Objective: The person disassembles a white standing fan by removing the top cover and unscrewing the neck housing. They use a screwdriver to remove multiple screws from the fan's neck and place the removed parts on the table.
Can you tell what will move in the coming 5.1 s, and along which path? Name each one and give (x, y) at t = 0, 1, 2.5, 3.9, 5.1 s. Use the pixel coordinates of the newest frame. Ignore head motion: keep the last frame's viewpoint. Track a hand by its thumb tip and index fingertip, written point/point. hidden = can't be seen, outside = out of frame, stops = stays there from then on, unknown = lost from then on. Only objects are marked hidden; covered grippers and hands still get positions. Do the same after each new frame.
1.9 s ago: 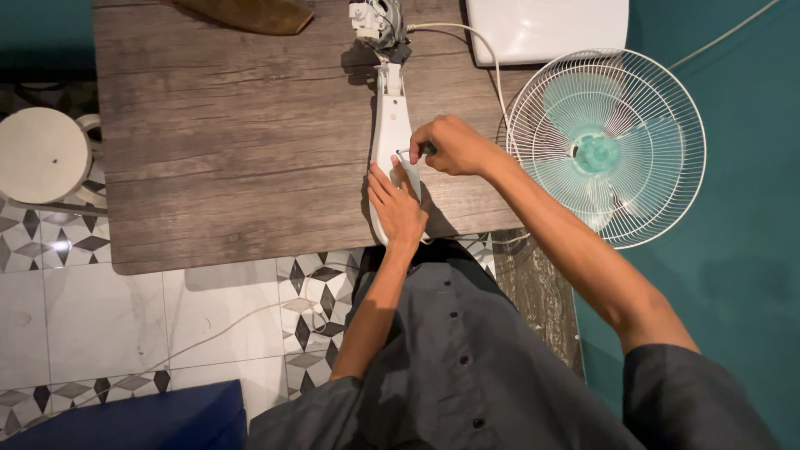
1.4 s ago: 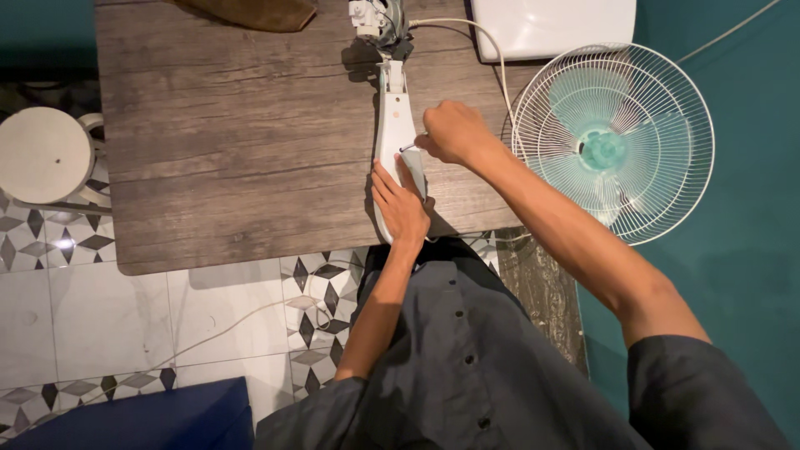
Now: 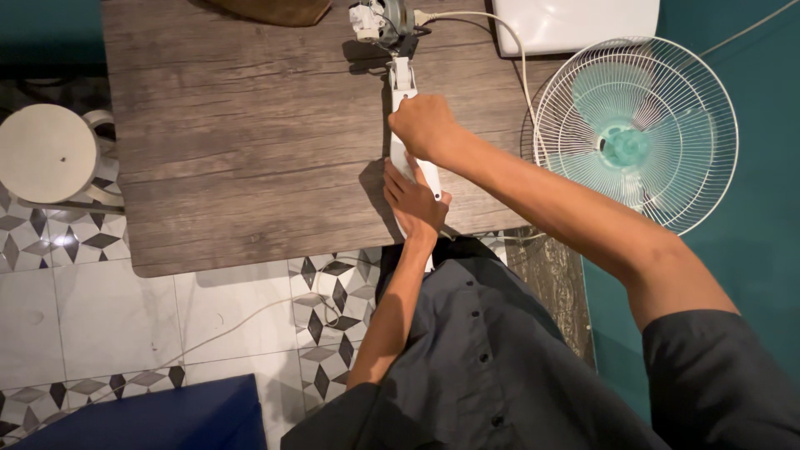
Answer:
green-handled screwdriver: hidden (411, 139) (446, 122) (437, 124) (504, 134)
right hand: (414, 142)/(412, 133) (419, 125)/(416, 123) (445, 124)/(449, 110) (439, 136)/(435, 111) (510, 138)/(518, 113)

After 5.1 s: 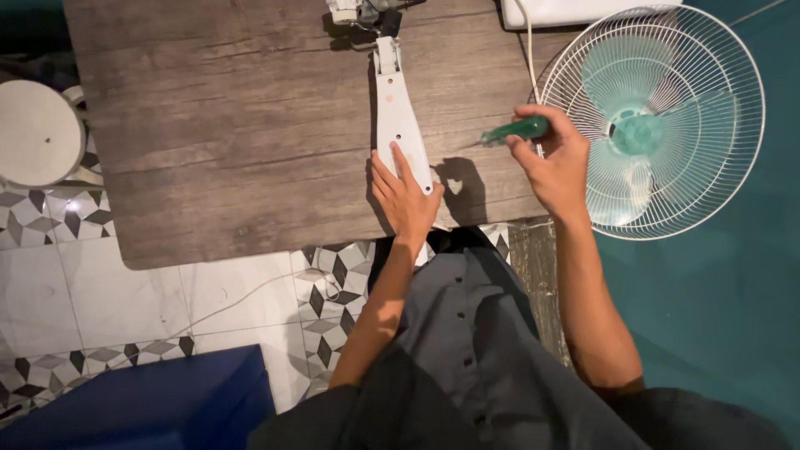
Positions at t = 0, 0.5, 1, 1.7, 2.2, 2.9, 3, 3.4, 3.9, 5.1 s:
green-handled screwdriver: (502, 134) (487, 177) (450, 182) (430, 189) (428, 192) (410, 207) (408, 202) (420, 200) (459, 187) (504, 181)
white fan neck housing with motor: (396, 126) (397, 127) (393, 120) (377, 146) (377, 146) (377, 146) (377, 146) (386, 121) (407, 116) (435, 116)
left hand: (438, 184)/(391, 143) (434, 185)/(380, 146) (436, 196)/(383, 158) (425, 244)/(401, 181) outside outside outside/(415, 443) (404, 195)/(374, 174) (453, 194)/(386, 166) (483, 188)/(414, 167)
right hand: (509, 139)/(520, 111) (498, 180)/(507, 157) (450, 192)/(454, 169) (430, 213)/(420, 181) (432, 201)/(428, 173) (407, 209)/(406, 187) (412, 206)/(409, 182) (425, 206)/(426, 183) (463, 193)/(466, 168) (509, 184)/(518, 167)

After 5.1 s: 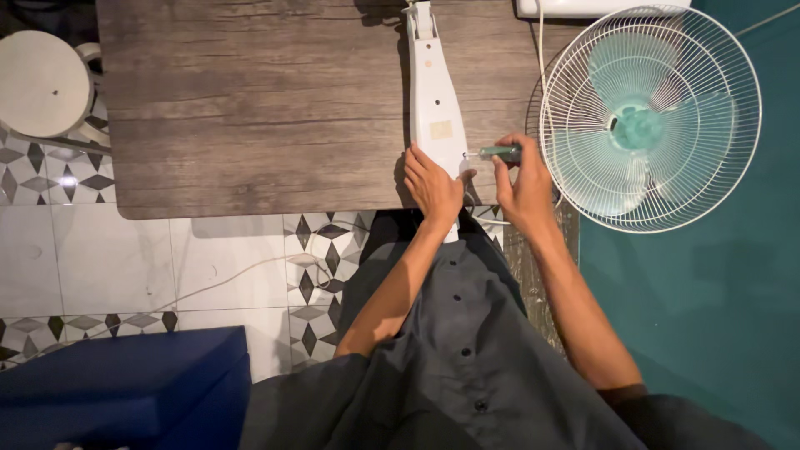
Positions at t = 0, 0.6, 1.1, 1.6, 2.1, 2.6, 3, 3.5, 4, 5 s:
green-handled screwdriver: (492, 153) (500, 150) (488, 147) (486, 147) (465, 143) (438, 135) (455, 133) (479, 136) (461, 113) (458, 117)
white fan neck housing with motor: (434, 96) (436, 95) (433, 95) (426, 95) (419, 95) (418, 94) (417, 91) (427, 71) (419, 64) (416, 67)
left hand: (475, 172)/(410, 144) (468, 170)/(411, 136) (471, 169)/(439, 121) (458, 170)/(458, 130) (458, 156)/(448, 121) (451, 152)/(422, 121) (442, 146)/(393, 122) (450, 147)/(401, 98) (448, 138)/(404, 93) (446, 140)/(417, 99)
right hand: (497, 157)/(506, 139) (503, 152)/(516, 138) (483, 153)/(491, 136) (472, 138)/(481, 137) (450, 146)/(458, 137) (432, 146)/(435, 127) (441, 137)/(449, 130) (475, 132)/(479, 130) (466, 105)/(484, 94) (455, 113)/(469, 102)

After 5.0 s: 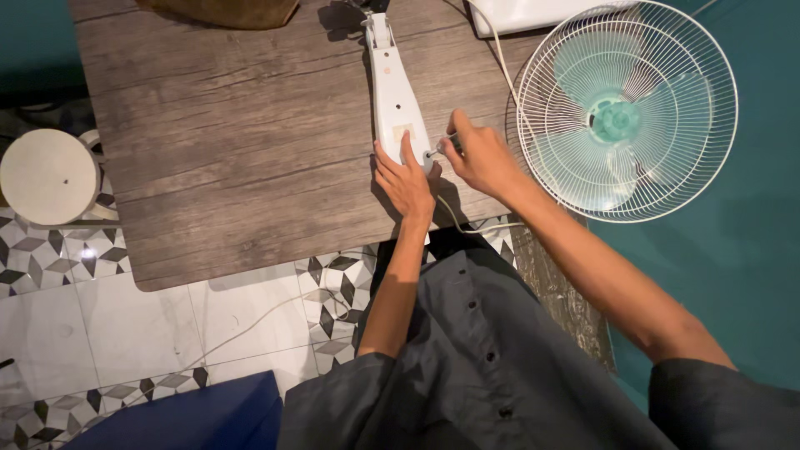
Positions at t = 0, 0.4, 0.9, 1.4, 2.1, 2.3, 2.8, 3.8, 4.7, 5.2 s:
green-handled screwdriver: (444, 146) (445, 152) (472, 137) (461, 137) (450, 140) (444, 143) (441, 149) stops
left hand: (437, 164)/(403, 131) (430, 157)/(401, 130) (436, 161)/(403, 128) (433, 160)/(402, 129) (435, 156)/(401, 133) (436, 152)/(401, 132) (423, 150)/(399, 133) (425, 163)/(425, 154) stops
right hand: (441, 143)/(452, 130) (447, 162)/(447, 145) (475, 148)/(478, 137) (466, 148)/(468, 137) (457, 153)/(459, 141) (447, 156)/(448, 144) (438, 158)/(441, 146) (435, 154)/(441, 130) (423, 146)/(430, 148) (429, 154)/(442, 133)

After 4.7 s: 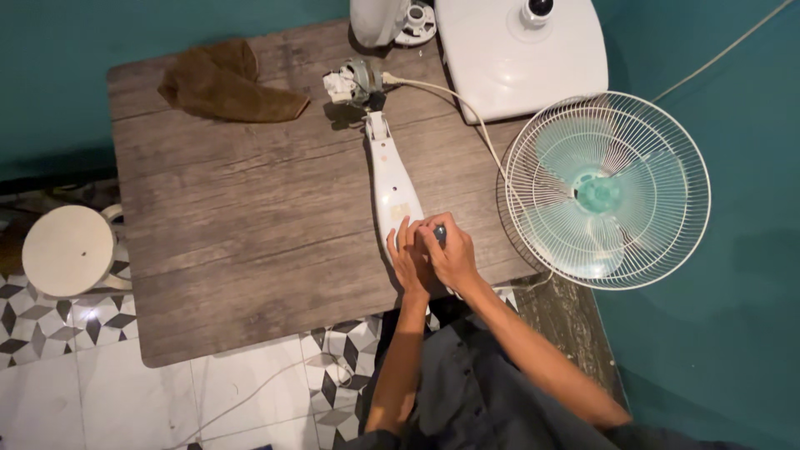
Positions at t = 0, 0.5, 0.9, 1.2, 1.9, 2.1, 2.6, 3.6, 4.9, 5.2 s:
green-handled screwdriver: (438, 233) (439, 232) (431, 232) (425, 231) (421, 234) (420, 234) (400, 217) (400, 221) (395, 219) (396, 214)
left hand: (430, 240)/(425, 227) (426, 239)/(425, 230) (424, 239)/(423, 225) (427, 235)/(422, 223) (432, 232)/(420, 225) (434, 233)/(426, 226) (421, 226)/(411, 217) (416, 222)/(411, 214) (402, 226)/(389, 212) (409, 212)/(377, 221)
right hand: (423, 228)/(430, 229) (429, 238)/(441, 218) (434, 243)/(429, 223) (426, 247)/(424, 224) (419, 246)/(418, 225) (413, 242)/(422, 221) (401, 228)/(392, 207) (416, 238)/(415, 207) (425, 234)/(413, 216) (417, 231)/(418, 219)

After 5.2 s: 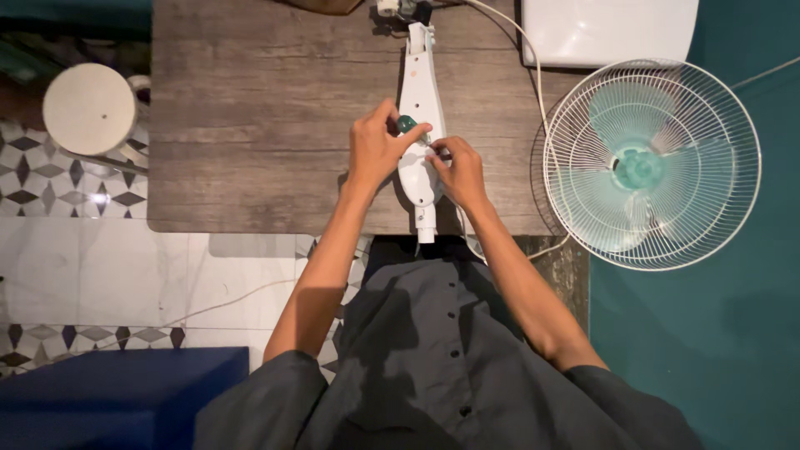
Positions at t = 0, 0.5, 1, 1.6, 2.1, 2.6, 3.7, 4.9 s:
left hand: (429, 126)/(394, 127) (426, 135)/(422, 113) (426, 139)/(426, 96) (438, 126)/(402, 122) (434, 135)/(420, 115) (434, 131)/(407, 102) (424, 144)/(419, 144) (418, 143)/(403, 134)
right hand: (431, 158)/(435, 145) (434, 152)/(434, 144) (432, 146)/(436, 142) (431, 148)/(439, 142) (430, 151)/(430, 137) (425, 138)/(422, 110) (406, 141)/(403, 118) (390, 137)/(391, 110)

